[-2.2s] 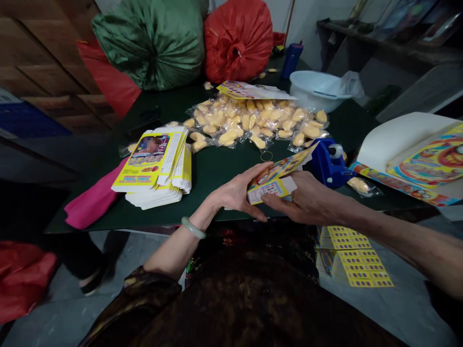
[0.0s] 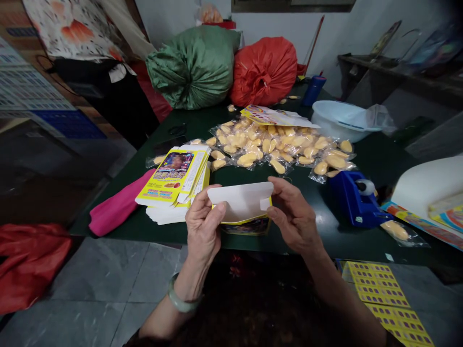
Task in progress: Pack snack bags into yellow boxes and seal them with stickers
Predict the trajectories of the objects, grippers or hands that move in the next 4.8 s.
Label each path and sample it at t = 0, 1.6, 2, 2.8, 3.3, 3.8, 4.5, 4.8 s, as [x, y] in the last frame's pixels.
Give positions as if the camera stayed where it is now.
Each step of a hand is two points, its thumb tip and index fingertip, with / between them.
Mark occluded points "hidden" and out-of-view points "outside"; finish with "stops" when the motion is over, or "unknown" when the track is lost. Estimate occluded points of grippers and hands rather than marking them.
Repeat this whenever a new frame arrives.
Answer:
yellow printed snack box: [242, 212] [254, 226] [257, 227] [246, 202] [249, 204] [250, 204] [260, 210] [263, 212]
left hand: [227, 202]/[218, 188] [241, 222]/[241, 214] [248, 220]/[247, 211] [243, 207]/[238, 194] [246, 207]/[246, 199] [244, 203]/[241, 200] [260, 213]/[251, 203] [261, 216]/[262, 208]
right hand: [266, 209]/[270, 184] [275, 235]/[269, 217] [276, 228]/[268, 221] [379, 203]/[391, 214] [386, 206]/[397, 211] unknown

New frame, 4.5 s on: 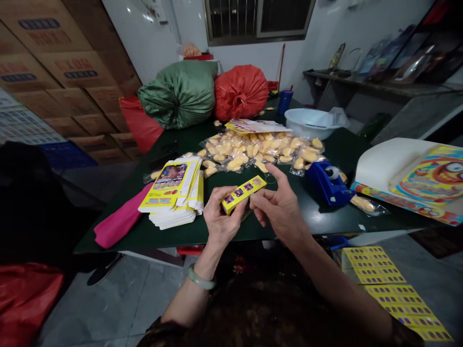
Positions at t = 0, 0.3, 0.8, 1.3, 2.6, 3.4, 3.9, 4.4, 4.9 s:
yellow printed snack box: [243, 196] [245, 197] [232, 197] [260, 203] [240, 181] [216, 200] [225, 187] [243, 185] [244, 190]
clear bag with yellow snack: hidden hidden hidden hidden [246, 159] [212, 197] hidden hidden hidden
clear bag with yellow snack: hidden hidden hidden hidden hidden [232, 167] [250, 136] [266, 158] [263, 165]
left hand: [245, 200]/[236, 191] [245, 201]/[243, 192] [224, 191]/[222, 179] [237, 207]/[222, 185] [258, 196]/[233, 172] [235, 207]/[206, 190] [241, 194]/[218, 174] [261, 195]/[240, 171] [264, 199]/[246, 176]
right hand: [251, 195]/[265, 165] [248, 196]/[260, 170] [251, 215]/[258, 188] [285, 195]/[278, 200] [251, 151]/[252, 155] [238, 172]/[230, 162] [254, 131]/[254, 136] [272, 145]/[272, 149] [264, 153]/[261, 157]

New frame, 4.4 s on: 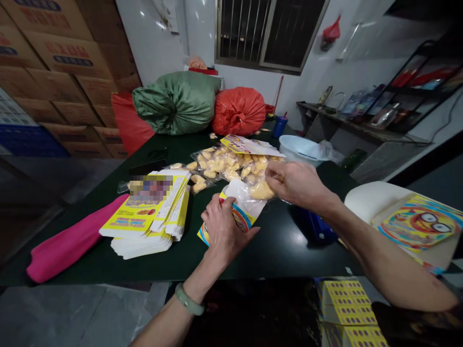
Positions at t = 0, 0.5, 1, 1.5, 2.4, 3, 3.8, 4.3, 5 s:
yellow printed snack box: [233, 214] [233, 220] [235, 225] [229, 222] [215, 225] [220, 221] [224, 224] [223, 230] [208, 232]
clear bag with yellow snack: [261, 190] [258, 199] [254, 219] [237, 214] [219, 220] [227, 219] hidden hidden hidden
clear bag with yellow snack: hidden hidden hidden hidden hidden [232, 193] [230, 207] hidden hidden
left hand: [252, 228]/[232, 199] [255, 234]/[238, 206] [257, 238]/[241, 212] [249, 230]/[226, 207] [231, 238]/[206, 211] [237, 230]/[217, 213] [245, 234]/[221, 213] [251, 237]/[222, 215] [218, 241]/[187, 211]
right hand: [270, 177]/[269, 181] [261, 187]/[257, 190] [250, 211]/[243, 203] [247, 206]/[246, 203] [217, 168]/[225, 168] [242, 183]/[241, 180] [229, 205]/[229, 196] [226, 216]/[223, 217] [209, 244]/[193, 227]

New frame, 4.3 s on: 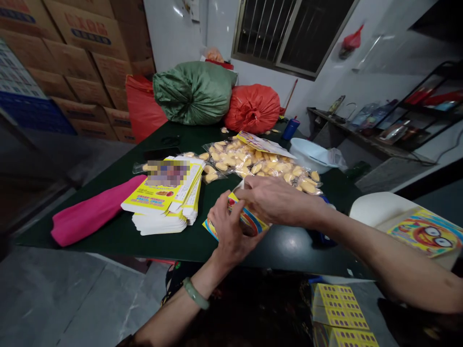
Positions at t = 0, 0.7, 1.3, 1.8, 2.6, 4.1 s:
yellow printed snack box: [242, 216] [230, 215] [240, 210] [239, 211] [242, 211] [244, 211]
left hand: [266, 226]/[246, 201] [239, 224]/[212, 192] [225, 202]/[226, 199] [224, 196]/[226, 196] [231, 196]/[234, 195] [233, 210]/[241, 206]
right hand: [250, 202]/[244, 203] [230, 226]/[216, 209] [263, 199]/[259, 197] [257, 198]/[252, 197] [259, 198]/[255, 195] [256, 215]/[258, 209]

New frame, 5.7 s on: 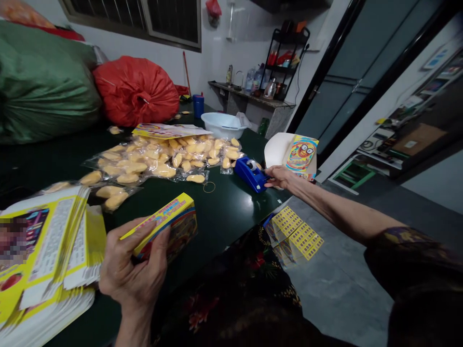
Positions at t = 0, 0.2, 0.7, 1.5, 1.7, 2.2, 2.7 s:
left hand: [167, 229]/[155, 223] [166, 229]/[156, 221] [169, 231]/[156, 227] [170, 231]/[144, 231] [170, 231]/[144, 231] [168, 234]/[171, 215] [157, 214]/[151, 207]
right hand: [262, 167]/[265, 171] [266, 179]/[272, 182] [263, 193]/[267, 201] [171, 228]/[186, 197] [167, 224]/[182, 201] [166, 223]/[185, 202] [186, 239]/[197, 209]

